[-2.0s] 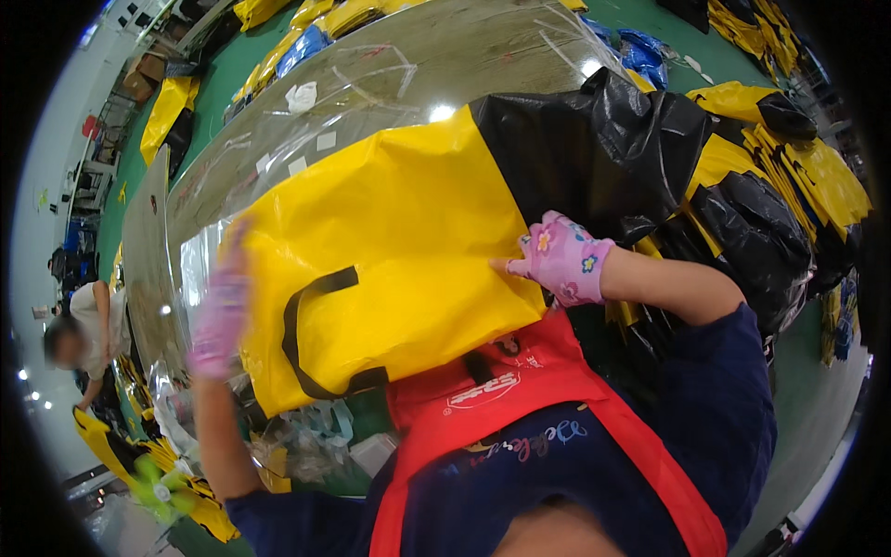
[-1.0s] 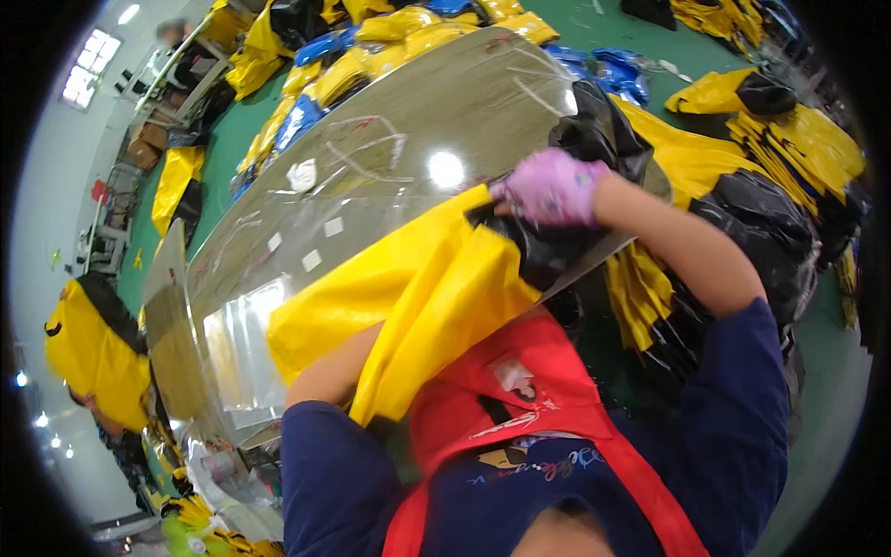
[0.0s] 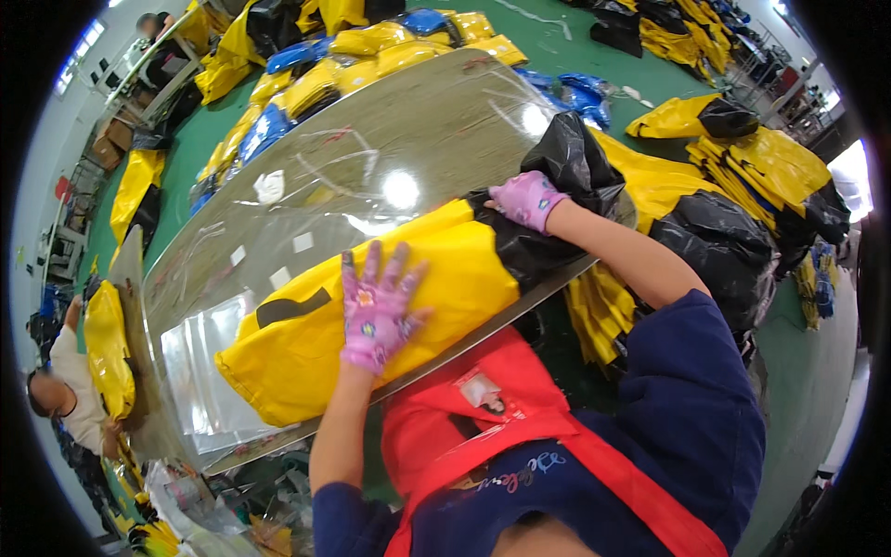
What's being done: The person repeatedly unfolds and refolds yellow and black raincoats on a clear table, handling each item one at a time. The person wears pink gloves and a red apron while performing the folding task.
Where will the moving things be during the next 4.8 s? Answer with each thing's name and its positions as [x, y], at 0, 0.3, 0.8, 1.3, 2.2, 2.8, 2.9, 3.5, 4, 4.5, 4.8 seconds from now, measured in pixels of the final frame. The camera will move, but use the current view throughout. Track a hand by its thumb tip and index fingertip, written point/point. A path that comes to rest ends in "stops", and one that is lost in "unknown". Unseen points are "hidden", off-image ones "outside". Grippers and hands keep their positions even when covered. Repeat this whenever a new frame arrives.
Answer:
yellow and black raincoat: [432, 278] [443, 277] [441, 269] [370, 311] [436, 279] [447, 279] [435, 274] [537, 274] [498, 299] [471, 328] [428, 395]
clear plastic bag: [313, 251] [313, 251] [313, 251] [313, 251] [313, 251] [317, 268] [317, 270] [320, 284] [327, 279] [329, 284] [331, 297]
left hand: [426, 305]/[423, 265] [432, 310]/[416, 266] [501, 228]/[495, 197] [267, 335]/[225, 318] [507, 280]/[487, 231] [396, 235]/[376, 207] [367, 254]/[379, 221] [397, 327]/[393, 295] [378, 306]/[376, 280] [358, 308]/[369, 291] [376, 391]/[380, 357]
right hand: [489, 208]/[506, 202] [555, 190]/[563, 187] [594, 210]/[599, 193] [436, 329]/[436, 282] [393, 344]/[389, 317] [462, 328]/[470, 263] [459, 339]/[458, 266] [583, 309]/[578, 287] [563, 307]/[550, 284] [533, 321]/[519, 294] [503, 367]/[492, 345]

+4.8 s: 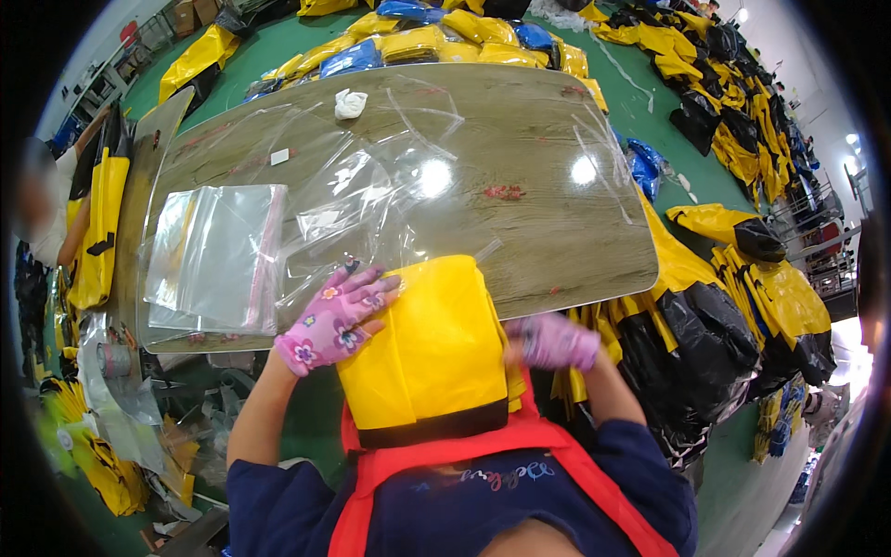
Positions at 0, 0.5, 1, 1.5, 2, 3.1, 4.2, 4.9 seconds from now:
yellow and black raincoat: [425, 351] [447, 347] [405, 350] [409, 354] [425, 361] [426, 358] [433, 351] [445, 355]
clear plastic bag: [369, 223] [404, 207] [405, 218] [408, 231] [400, 234] [407, 233] [424, 228] [423, 240]
left hand: [378, 326]/[398, 294] [400, 335]/[404, 287] [337, 303]/[339, 285] [358, 345]/[359, 325] [375, 378]/[365, 345] [372, 372]/[376, 349] [360, 315]/[356, 306] [402, 387]/[391, 357]
right hand: [504, 355]/[499, 332] [492, 271]/[486, 260] [461, 297]/[471, 294] [490, 335]/[488, 327] [494, 347]/[498, 351] [503, 318]/[498, 314] [485, 317]/[487, 294] [500, 378]/[493, 336]

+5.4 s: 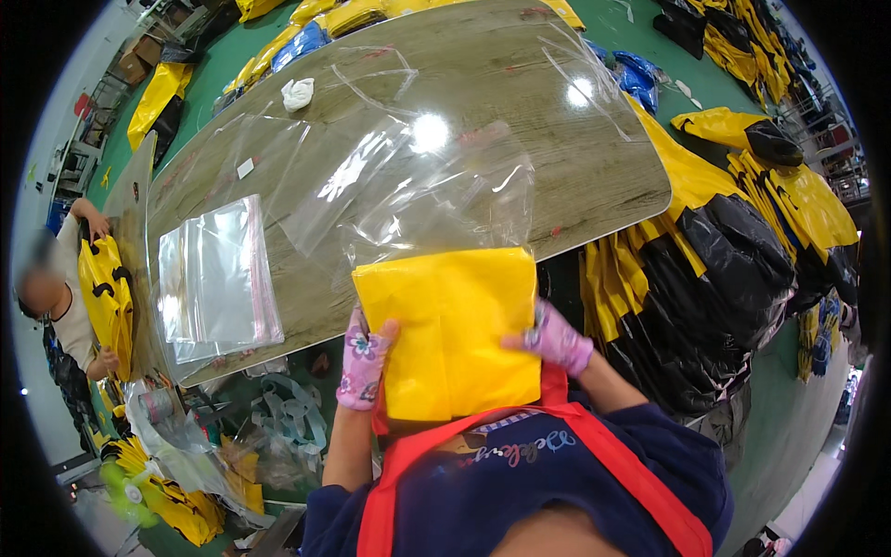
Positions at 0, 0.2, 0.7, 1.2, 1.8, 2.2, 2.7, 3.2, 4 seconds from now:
yellow and black raincoat: [452, 334] [450, 330] [451, 327] [477, 332] [448, 320] [453, 325] [418, 253] [448, 217] [434, 269]
clear plastic bag: [443, 209] [439, 214] [417, 213] [448, 211] [405, 214] [415, 212] [399, 160] [394, 132] [404, 145]
left hand: [406, 327]/[395, 298] [410, 374]/[407, 325] [416, 374]/[417, 350] [421, 322]/[424, 310] [417, 381]/[389, 340] [385, 317]/[388, 304] [397, 338]/[343, 289] [442, 272]/[417, 228] [365, 274]/[340, 256]
right hand: [506, 340]/[499, 297] [509, 356]/[510, 308] [523, 354]/[512, 335] [520, 283]/[507, 273] [510, 360]/[503, 312] [511, 324]/[502, 307] [492, 287]/[500, 260] [440, 276]/[443, 225] [492, 248]/[489, 216]

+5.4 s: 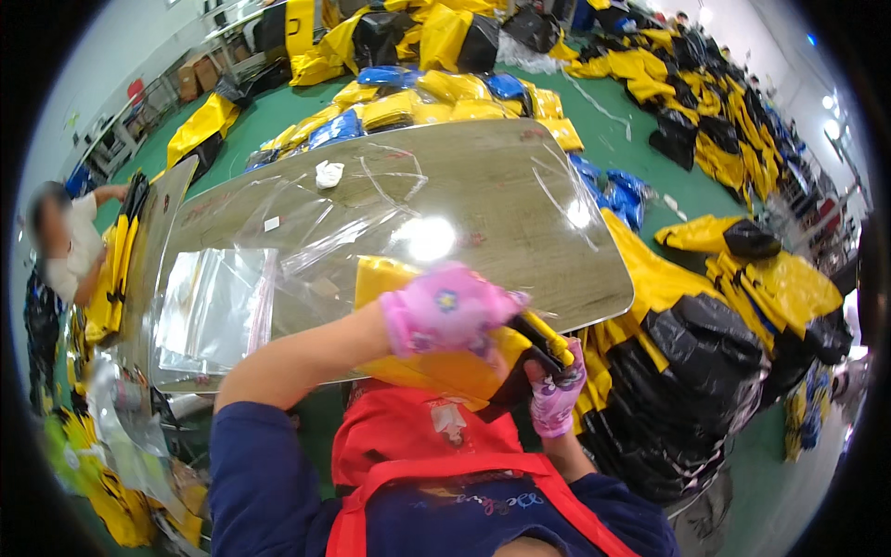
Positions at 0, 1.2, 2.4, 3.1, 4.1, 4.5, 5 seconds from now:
yellow and black raincoat: [452, 355] [469, 221] [569, 261] [596, 229] [553, 314] [503, 387] [558, 314]
clear plastic bag: [355, 278] [408, 234] [547, 309] [564, 265] [540, 353] [479, 423] [208, 249]
left hand: [492, 371]/[527, 308] [580, 411]/[606, 371] [422, 207]/[440, 164] [367, 182]/[417, 165] [501, 342]/[497, 326] [481, 386]/[473, 338] [150, 379]/[141, 334]
right hand: [514, 364]/[534, 332] [584, 312]/[609, 295] [671, 282]/[665, 262] [722, 233]/[705, 210] [630, 336]/[666, 287] [535, 391]/[557, 323] [620, 324]/[605, 315]

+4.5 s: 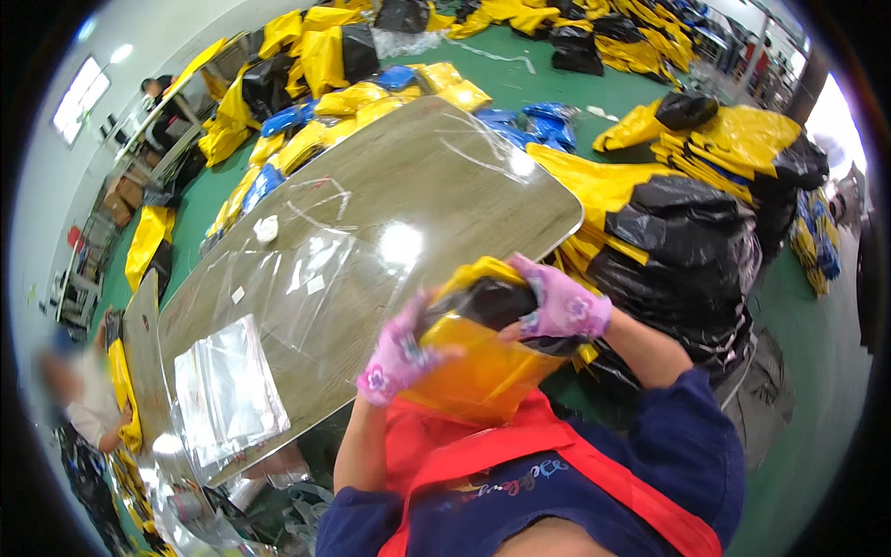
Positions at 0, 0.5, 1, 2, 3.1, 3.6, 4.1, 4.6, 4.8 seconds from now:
yellow and black raincoat: [480, 341] [510, 256] [421, 381] [429, 393] [468, 358] [492, 314] [487, 313] [424, 366] [435, 362]
clear plastic bag: [473, 383] [188, 335] [431, 333] hidden hidden hidden hidden hidden hidden
clear plastic bag: [313, 285] [313, 285] [313, 285] [313, 285] [321, 296] [325, 293] [330, 295] [317, 304] [336, 288]
left hand: [458, 348]/[436, 309] [186, 465]/[164, 430] [453, 375]/[455, 345] [380, 420]/[370, 409] [368, 317]/[364, 287] [388, 316]/[386, 291] [376, 297]/[384, 282] [398, 351]/[388, 311] [408, 366]/[393, 326]
right hand: [508, 331]/[505, 263] [572, 238]/[555, 237] [469, 369]/[469, 333] [683, 427]/[687, 431] [505, 328]/[491, 313] [528, 284]/[525, 280] [522, 284]/[517, 280] [406, 281]/[415, 285] [424, 288]/[426, 282]

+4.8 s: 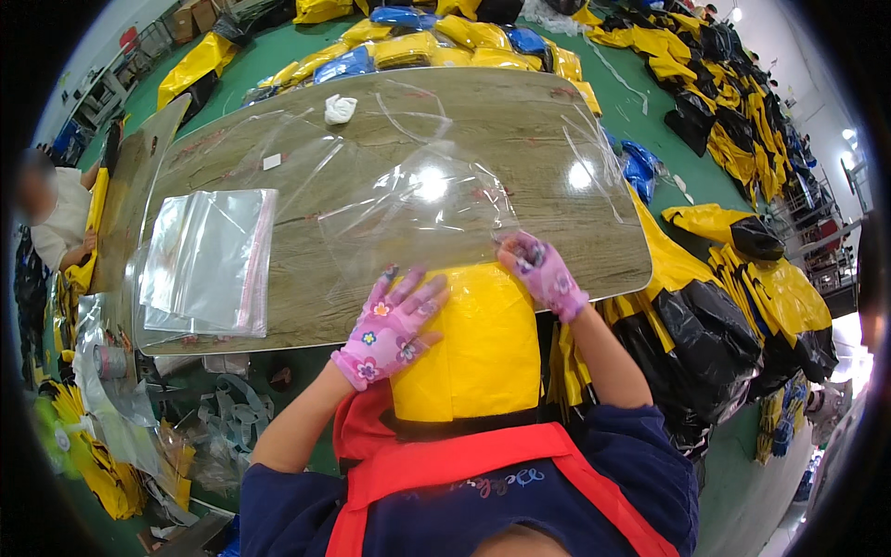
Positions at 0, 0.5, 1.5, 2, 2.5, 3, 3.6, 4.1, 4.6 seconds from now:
yellow and black raincoat: [466, 348] [426, 353] [433, 353] [440, 357] [445, 354] [431, 360] [443, 364] [452, 363] [443, 371]
clear plastic bag: [418, 223] [436, 225] [441, 232] [445, 234] [436, 230] [436, 227] [435, 238] [448, 236] [434, 248]
left hand: [434, 336]/[442, 288] [386, 301]/[384, 286] [372, 316]/[371, 302] [388, 344]/[383, 317] [389, 344]/[375, 317] [381, 333]/[372, 324] [396, 379]/[385, 359] [409, 337]/[411, 329] [391, 385]/[390, 362]
right hand: [493, 267]/[492, 260] [500, 295]/[506, 293] [522, 320]/[524, 311] [539, 317]/[535, 316] [501, 289]/[492, 292] [516, 338]/[514, 323] [502, 393]/[493, 355] [500, 337]/[501, 311] [495, 386]/[492, 367]

